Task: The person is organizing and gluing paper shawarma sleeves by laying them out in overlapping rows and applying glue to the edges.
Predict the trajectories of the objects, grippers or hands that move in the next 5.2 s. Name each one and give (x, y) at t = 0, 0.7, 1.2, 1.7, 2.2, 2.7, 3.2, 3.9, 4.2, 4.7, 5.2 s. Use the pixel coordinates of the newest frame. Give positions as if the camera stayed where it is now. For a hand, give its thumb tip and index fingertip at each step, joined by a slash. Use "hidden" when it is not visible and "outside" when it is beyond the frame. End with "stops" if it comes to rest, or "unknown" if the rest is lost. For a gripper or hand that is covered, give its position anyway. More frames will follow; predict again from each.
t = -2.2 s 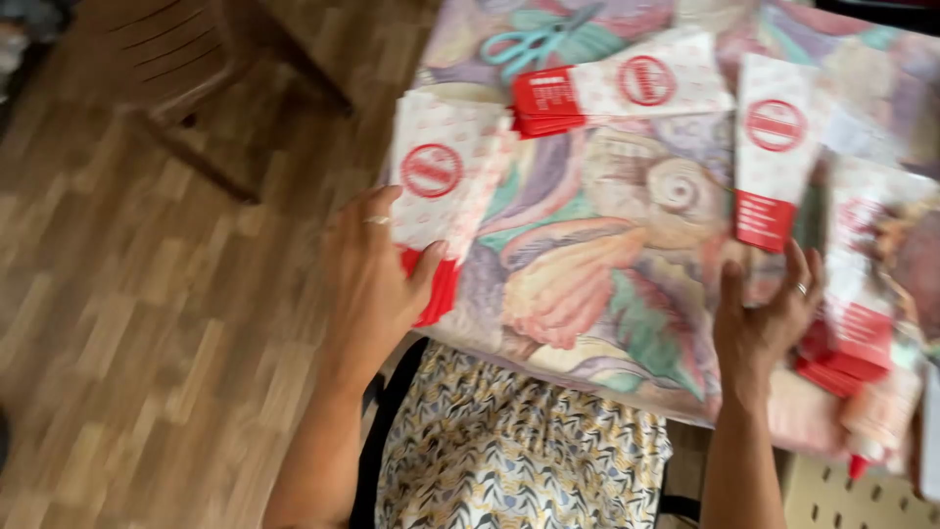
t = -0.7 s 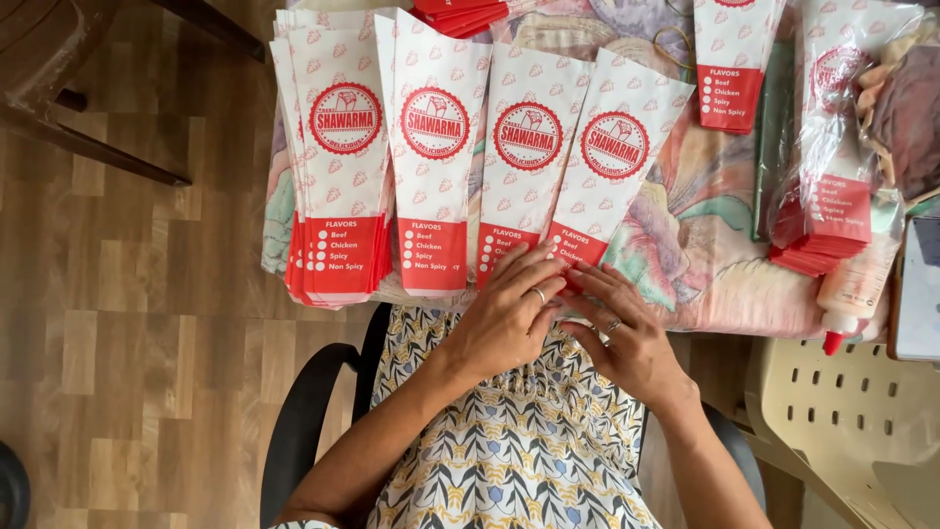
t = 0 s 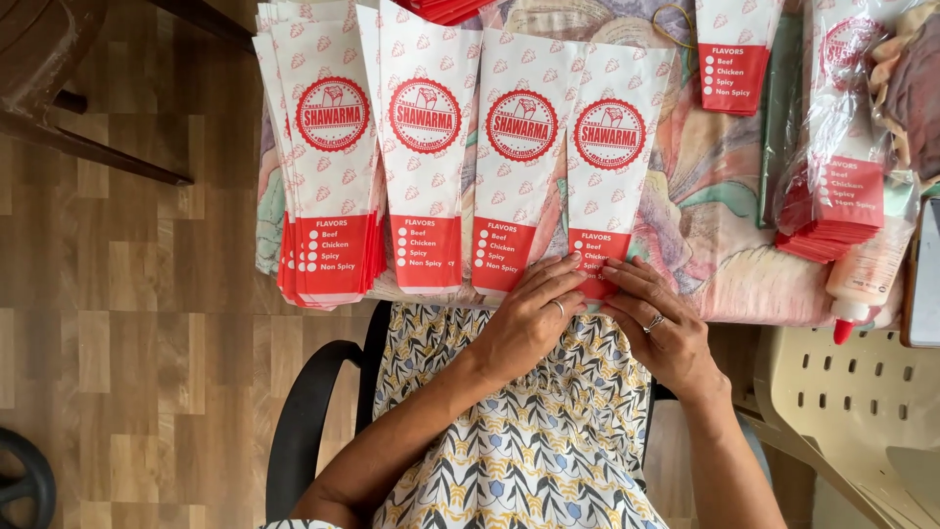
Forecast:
red and white shawarma paper sleeve: (607, 168) (603, 171) (608, 174) (609, 174) (619, 173) (619, 174) (648, 180) (698, 175) stops
red and white shawarma paper sleeve: (515, 160) (515, 160) (515, 160) (515, 160) (515, 160) (515, 165) (576, 172) (592, 169) (592, 170) (602, 172) (601, 172)
left hand: (584, 308)/(583, 298) (570, 292)/(583, 286) (575, 293)/(593, 278) (575, 291)/(603, 273) (593, 291)/(609, 272) (522, 275)/(553, 233) (562, 283)/(593, 231) (604, 266)/(618, 223) (577, 307)/(581, 295) (582, 306)/(579, 300) (566, 295)/(578, 290)
right hand: (597, 303)/(600, 300) (615, 294)/(602, 294) (716, 139)/(721, 124) (746, 69)/(750, 63) (612, 289)/(617, 271) (626, 297)/(610, 272) (667, 300)/(654, 275) (674, 288)/(677, 264) (612, 306)/(614, 289) (600, 307)/(605, 303) (605, 295)/(607, 294)

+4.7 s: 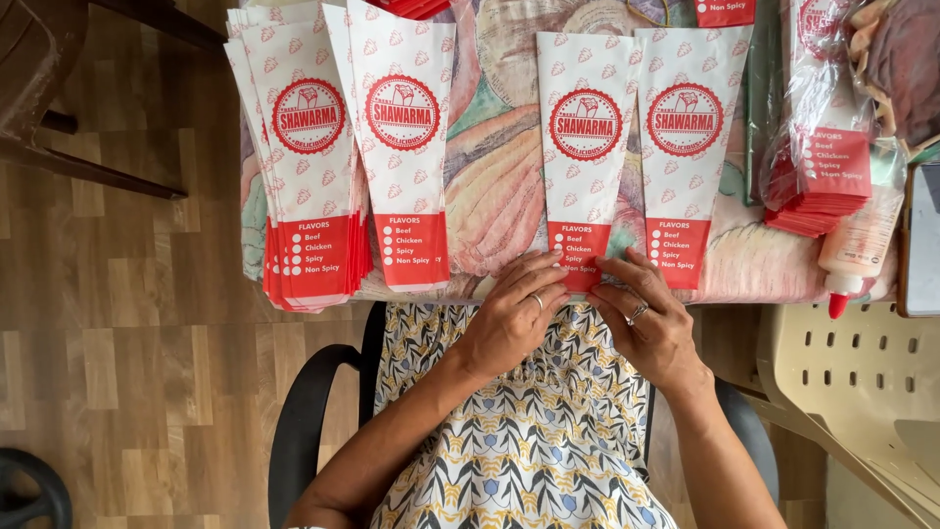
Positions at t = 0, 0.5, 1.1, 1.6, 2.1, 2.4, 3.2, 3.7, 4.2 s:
red and white shawarma paper sleeve: (583, 160) (582, 160) (577, 154) (615, 153) stops
red and white shawarma paper sleeve: (405, 150) (405, 150) (407, 150) (527, 156) (541, 154) stops
red and white shawarma paper sleeve: hidden hidden hidden (403, 149) (403, 149) (403, 149) (403, 149) (425, 152) (471, 159)
left hand: (571, 297)/(567, 291) (554, 286)/(565, 280) (427, 274)/(425, 203) (526, 274)/(559, 214) (526, 294)/(526, 273) (536, 301)/(536, 285) (526, 285)/(535, 271) (463, 277)/(475, 226) (492, 285)/(523, 244)
right hand: (588, 296)/(593, 292) (592, 284)/(594, 283) (589, 286)/(569, 266) (606, 280)/(599, 257) (555, 294)/(552, 280) (552, 295)/(556, 282) (561, 282)/(559, 280) (569, 285)/(550, 266) (567, 287)/(549, 268)

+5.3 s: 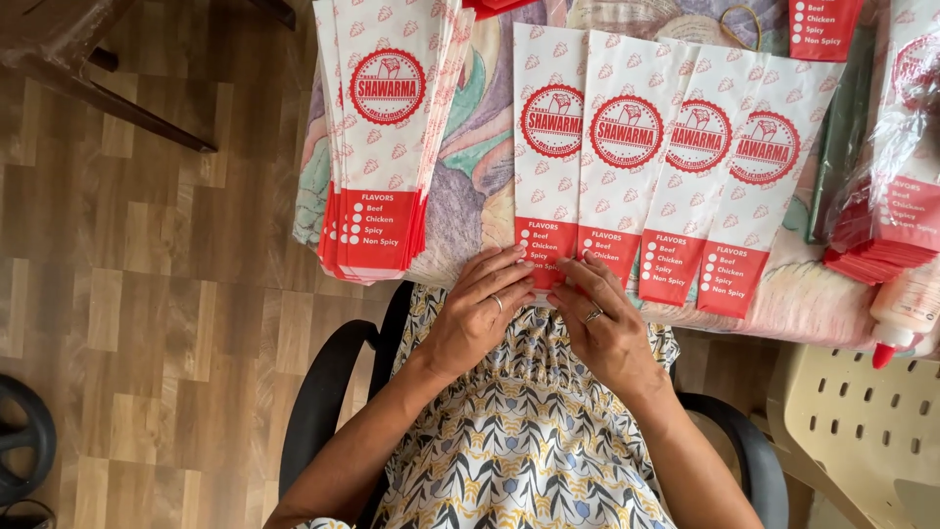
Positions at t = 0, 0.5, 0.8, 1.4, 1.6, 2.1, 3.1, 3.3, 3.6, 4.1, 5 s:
red and white shawarma paper sleeve: (382, 126) (382, 126) (382, 126) (424, 126) (497, 149) (493, 152) (494, 155) (492, 153) (489, 153) stops
glue bottle with red nozzle: (914, 292) (914, 292) (914, 292) (914, 292) (914, 292) (914, 292) (914, 292) (914, 292) (914, 292) (925, 310) (822, 340)
left hand: (536, 298)/(535, 287) (516, 283)/(535, 276) (444, 225)/(447, 210) (414, 219)/(419, 205) (535, 265)/(502, 230) (488, 258)/(494, 227) (448, 281)/(463, 273) (445, 278)/(468, 264) (472, 282)/(501, 275) (705, 295)/(738, 285) (701, 312)/(724, 292)
right hand: (555, 294)/(552, 288) (560, 288)/(557, 285) (559, 287)/(551, 279) (557, 288)/(545, 273) (556, 291)/(537, 272) (563, 296)/(537, 273) (495, 284)/(490, 283) (503, 284)/(489, 281) (732, 265)/(742, 260) (890, 312)/(925, 303) (801, 353)/(814, 366)

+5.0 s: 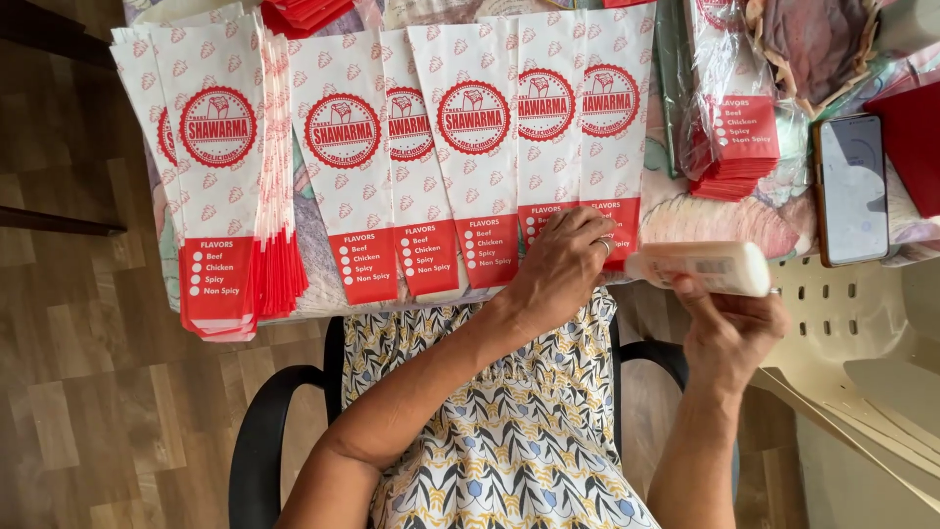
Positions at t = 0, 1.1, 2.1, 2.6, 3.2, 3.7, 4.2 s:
glue bottle with red nozzle: (699, 267) (702, 272) (629, 263) (662, 268) (681, 269) (586, 266) (615, 266)
left hand: (600, 268)/(613, 243) (595, 252)/(605, 248) (549, 282)/(549, 257) (550, 262)/(539, 266) (525, 252)/(542, 237) (479, 294)/(481, 265) (481, 279)/(480, 262)
right hand: (684, 284)/(700, 293) (686, 286)/(707, 283) (600, 283)/(638, 256) (643, 287)/(666, 297) (674, 282)/(700, 285) (571, 293)/(598, 260) (597, 288)/(628, 254)

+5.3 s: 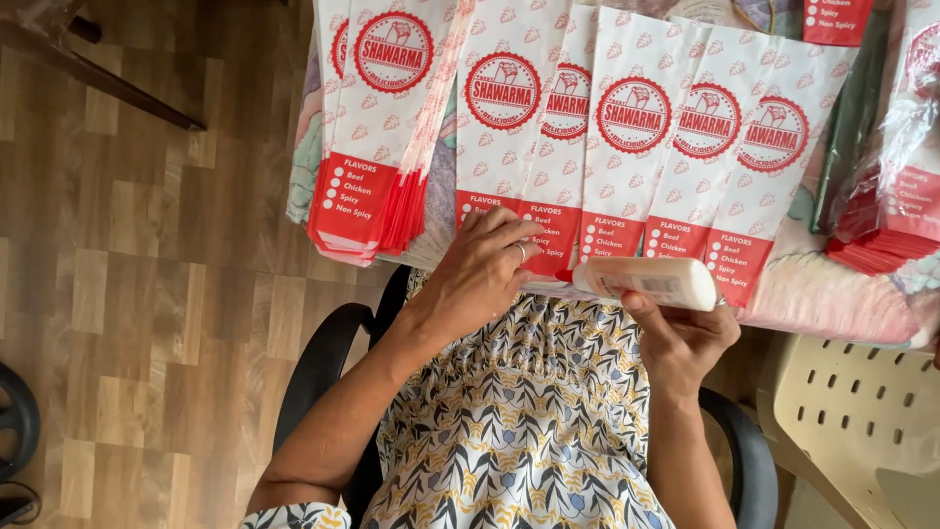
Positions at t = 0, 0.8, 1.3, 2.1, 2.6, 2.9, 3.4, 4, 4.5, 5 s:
glue bottle with red nozzle: (646, 281) (641, 279) (679, 279) (529, 251) (579, 263) (533, 256) (807, 284) (855, 315) (890, 316) (916, 322)
left hand: (530, 271)/(536, 256) (534, 261)/(539, 255) (526, 252)/(537, 258) (455, 274)/(467, 244) (468, 262)/(472, 242) (450, 260)/(471, 245) (466, 252)/(473, 218) (666, 305)/(711, 291) (700, 311)/(734, 293) (704, 314)/(716, 303)
right hand: (628, 303)/(663, 280) (622, 302)/(654, 276) (667, 301)/(706, 276) (520, 277)/(545, 242) (567, 287)/(594, 258) (527, 278)/(552, 247) (843, 294)/(834, 273) (879, 307)/(899, 299) (915, 314)/(934, 317) (765, 317)/(764, 306)

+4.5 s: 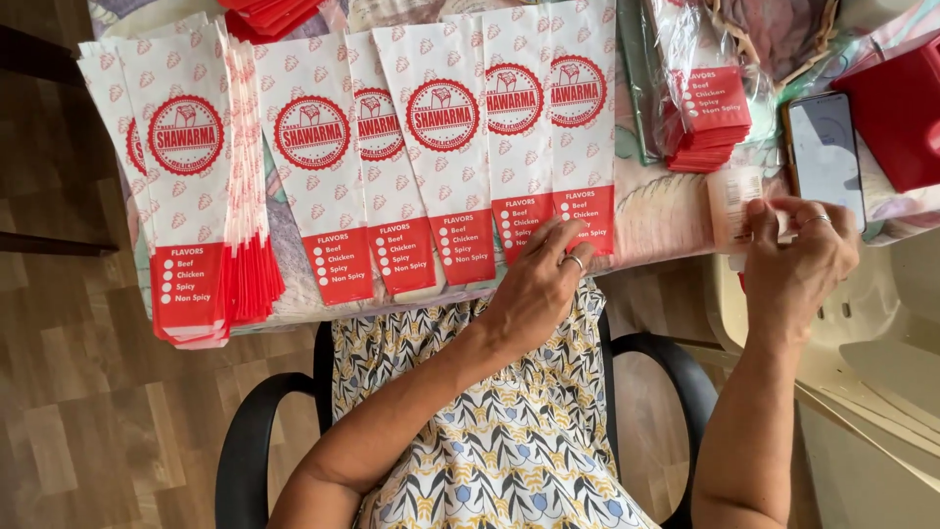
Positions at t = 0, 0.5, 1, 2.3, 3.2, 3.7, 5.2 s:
left hand: (573, 269)/(591, 244) (577, 271)/(584, 257) (580, 262)/(576, 262) (557, 270)/(567, 262) (524, 267)/(517, 272) (513, 267)/(515, 262) (462, 283)/(455, 281)
right hand: (758, 205)/(772, 203) (612, 258)/(608, 248) (612, 249)/(614, 247) (622, 237)/(629, 218) (553, 257)/(554, 263) (552, 248)/(556, 244) (488, 272)/(489, 275)

